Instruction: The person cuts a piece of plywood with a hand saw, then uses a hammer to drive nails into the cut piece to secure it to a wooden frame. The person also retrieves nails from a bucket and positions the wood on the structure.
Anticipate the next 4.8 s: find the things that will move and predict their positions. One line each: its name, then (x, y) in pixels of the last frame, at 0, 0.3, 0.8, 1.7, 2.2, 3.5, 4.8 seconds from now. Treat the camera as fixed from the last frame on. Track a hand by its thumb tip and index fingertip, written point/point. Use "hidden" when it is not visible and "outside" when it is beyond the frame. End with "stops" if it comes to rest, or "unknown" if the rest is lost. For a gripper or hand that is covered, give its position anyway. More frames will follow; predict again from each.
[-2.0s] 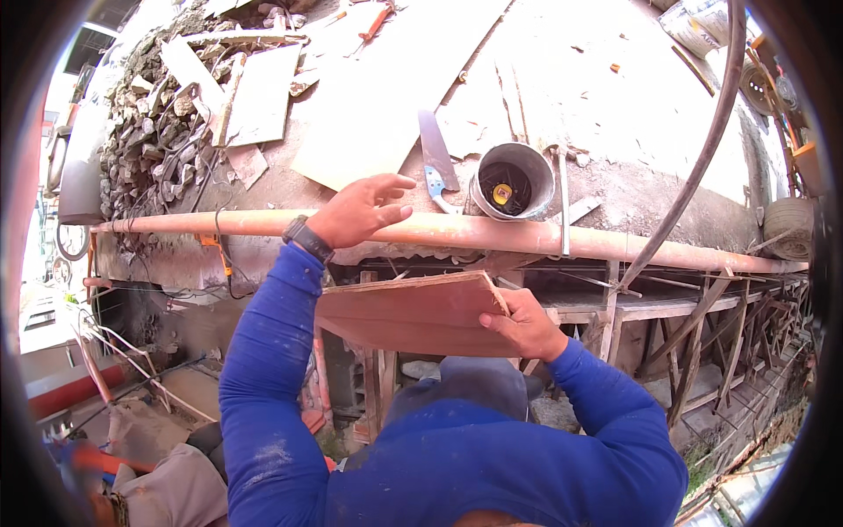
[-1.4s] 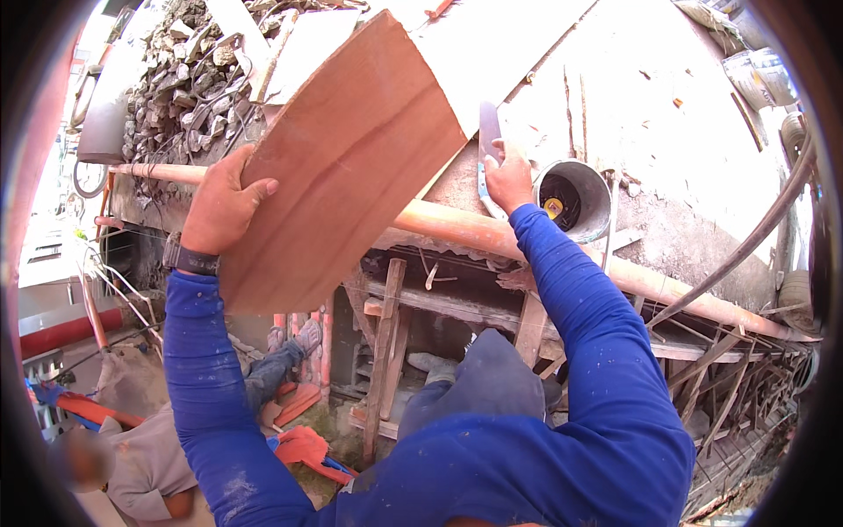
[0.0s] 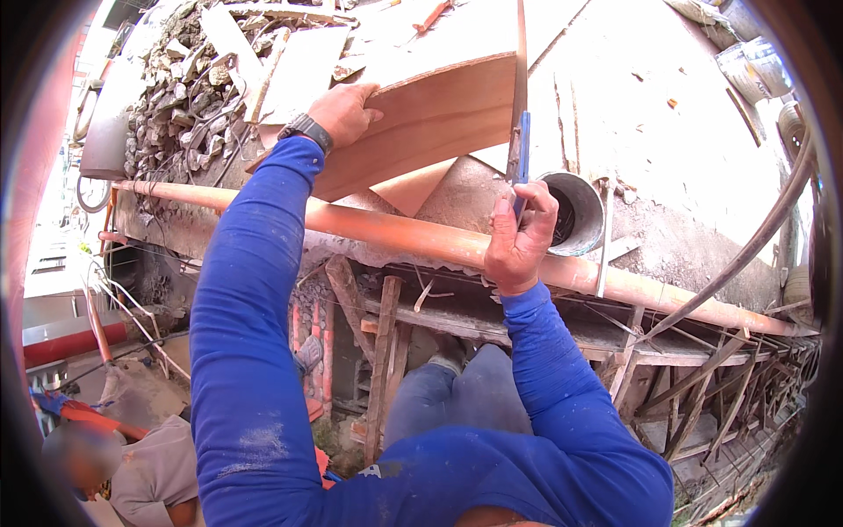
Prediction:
reddish-brown plywood piece: (411, 125) (418, 146) (418, 155) (431, 157) (431, 155) (431, 160) (439, 165)
hand saw with blue handle: (519, 112) (494, 128) (464, 160) (467, 186) (459, 155) (454, 121) (459, 91)
left hand: (377, 117)/(374, 92) (396, 127)/(391, 105) (424, 99)/(408, 103) (439, 95)/(417, 104) (444, 96)/(424, 100) (437, 121)/(427, 101) (442, 130)/(437, 112)
right hand: (503, 206)/(519, 188) (489, 221)/(509, 180) (460, 233)/(476, 201) (467, 265)/(479, 238) (463, 230)/(475, 203) (458, 179)/(468, 159) (455, 130)/(462, 116)

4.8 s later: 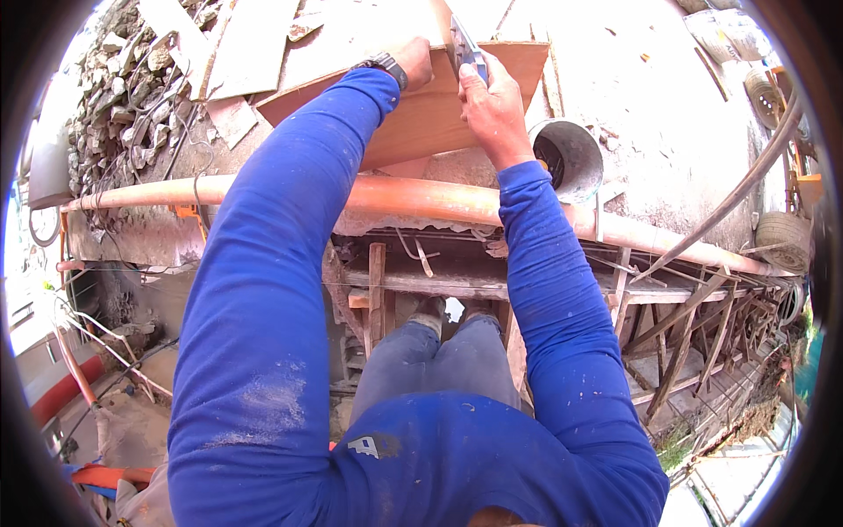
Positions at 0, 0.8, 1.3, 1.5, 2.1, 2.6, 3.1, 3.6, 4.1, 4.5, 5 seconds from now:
reddish-brown plywood piece: (421, 111) (409, 109) (411, 108) (412, 107) (416, 114) (415, 112) (416, 111) (400, 111) (408, 129) (392, 149) (361, 149)
hand saw with blue handle: (454, 29) (457, 93) (466, 123) (481, 120) (455, 65) (462, 89) (472, 115) (465, 136) (494, 171) hidden hidden
left hand: (424, 73)/(416, 55) (417, 72)/(406, 51) (418, 71)/(407, 45) (424, 68)/(408, 50) (425, 68)/(413, 59) (424, 73)/(410, 54) (424, 73)/(415, 53) (410, 64)/(398, 56) (415, 58)/(408, 49) (417, 62)/(404, 48) (427, 66)/(417, 51)
right hand: (460, 67)/(462, 53) (480, 156)/(485, 134) (493, 207)/(500, 180) (505, 186)/(510, 160) (484, 121)/(489, 106) (484, 146)/(488, 127) (490, 179)/(495, 156) (489, 191)/(495, 166) (507, 223)/(511, 203) (453, 78)/(456, 71) (452, 83)/(453, 78)

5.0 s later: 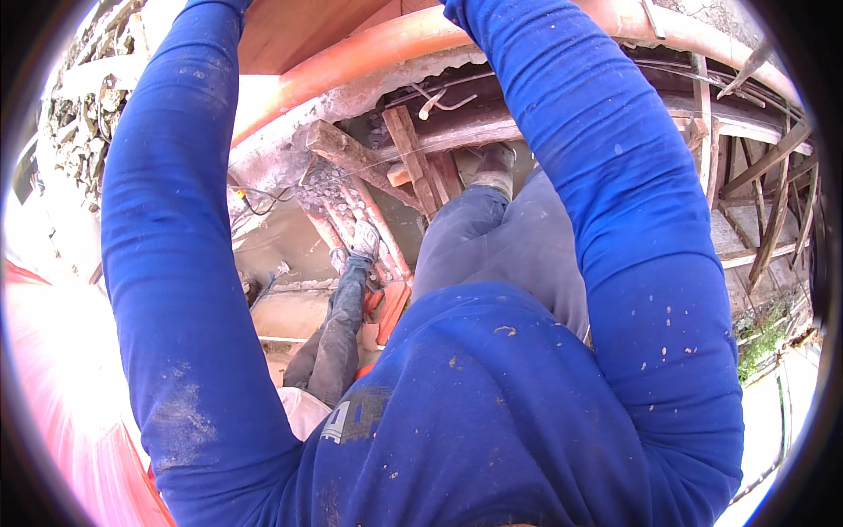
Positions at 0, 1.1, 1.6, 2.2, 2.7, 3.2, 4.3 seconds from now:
reddish-brown plywood piece: (303, 24) outside outside outside outside outside outside
right hand: outside outside outside outside outside (477, 54)/(479, 13) outside

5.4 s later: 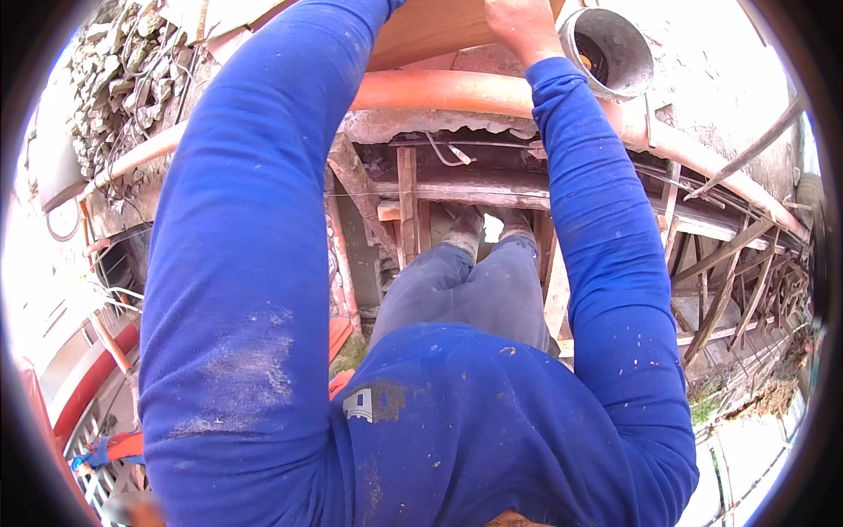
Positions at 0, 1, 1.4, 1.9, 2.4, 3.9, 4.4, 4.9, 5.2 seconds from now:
reddish-brown plywood piece: (424, 24) (424, 18) outside (430, 2) (432, 2) hidden (83, 282) (211, 366) (214, 336)
hand saw with blue handle: hidden hidden outside (526, 70) (525, 69) (741, 35) hidden hidden hidden
left hand: outside outside outside outside outside outside (102, 305)/(87, 292) (222, 365)/(192, 357) (205, 349)/(181, 337)
right hand: outside outside (482, 8)/outside (546, 177)/(561, 141) (546, 174)/(560, 138) (700, 233)/(710, 161) unknown

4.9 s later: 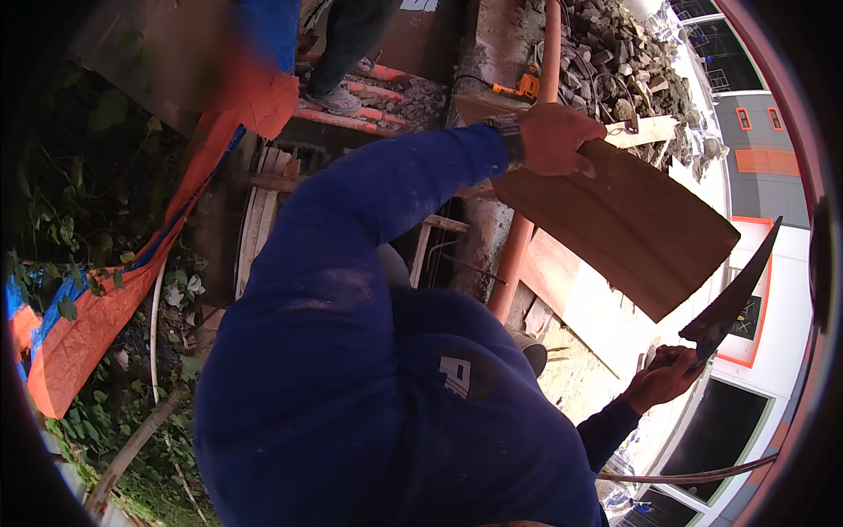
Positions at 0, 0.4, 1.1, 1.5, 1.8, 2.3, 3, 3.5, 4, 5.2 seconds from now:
reddish-brown plywood piece: (619, 217) (619, 228) (605, 286) (570, 290) (570, 284) (568, 286) (570, 284) (570, 280) (566, 287) (607, 283)
hand saw with blue handle: (727, 303) (733, 323) (605, 339) (566, 329) (575, 321) (580, 319) (595, 308) (593, 304) (593, 310) (588, 394)
left hand: (591, 175)/(593, 144) (607, 191)/(606, 161) (612, 283)/(622, 273) (582, 288)/(590, 280) (585, 286)/(594, 281) (587, 286)/(591, 283) (593, 287)/(595, 283) (593, 283)/(595, 280) (584, 289)/(590, 284) (639, 240)/(636, 234)
right hand: (692, 350)/(691, 349) (688, 366)/(699, 360) (558, 356)/(573, 356) (530, 339)/(541, 342) (542, 329)/(549, 332) (556, 329)/(559, 330) (582, 310)/(584, 313) (573, 308)/(575, 311) (574, 313)/(578, 316) (543, 399)/(552, 406)

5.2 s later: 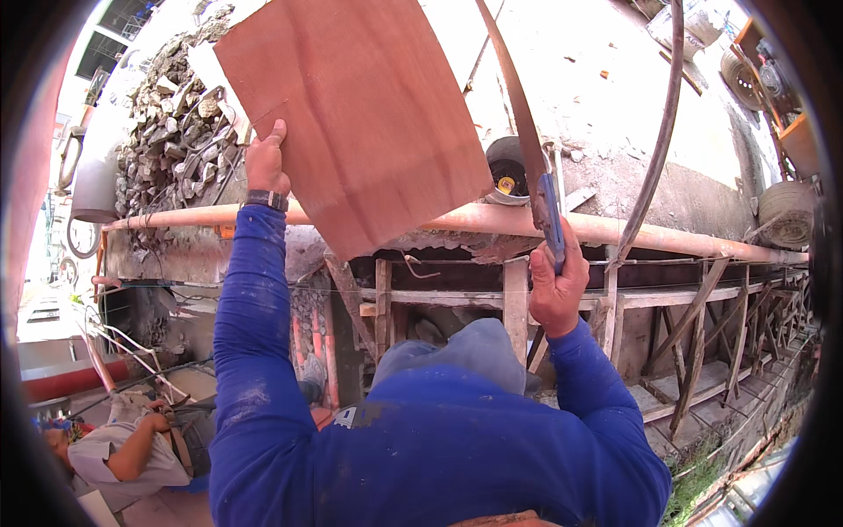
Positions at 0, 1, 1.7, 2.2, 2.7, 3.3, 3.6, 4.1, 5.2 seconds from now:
reddish-brown plywood piece: (362, 119) (477, 310) (392, 275) (357, 258) (367, 245) (328, 168) (396, 166) (429, 176) (400, 184)
hand saw with blue handle: (529, 138) (468, 273) (446, 252) (354, 247) (326, 231) (343, 169) (419, 184) (461, 215) (434, 219)
left hand: (279, 119)/(279, 116) (434, 311)/(433, 298) (340, 301)/(334, 285) (319, 282)/(314, 275) (328, 258)/(326, 254) (290, 201)/(284, 193) (355, 200)/(351, 189) (367, 196)/(374, 191) (349, 206)/(351, 201)
right hand: (533, 250)/(553, 211) (475, 362)/(494, 333) (469, 352)/(485, 311) (394, 321)/(400, 286) (350, 292)/(361, 266) (369, 268)/(386, 229) (429, 286)/(452, 247) (461, 308)/(486, 271) (442, 316)/(464, 280)

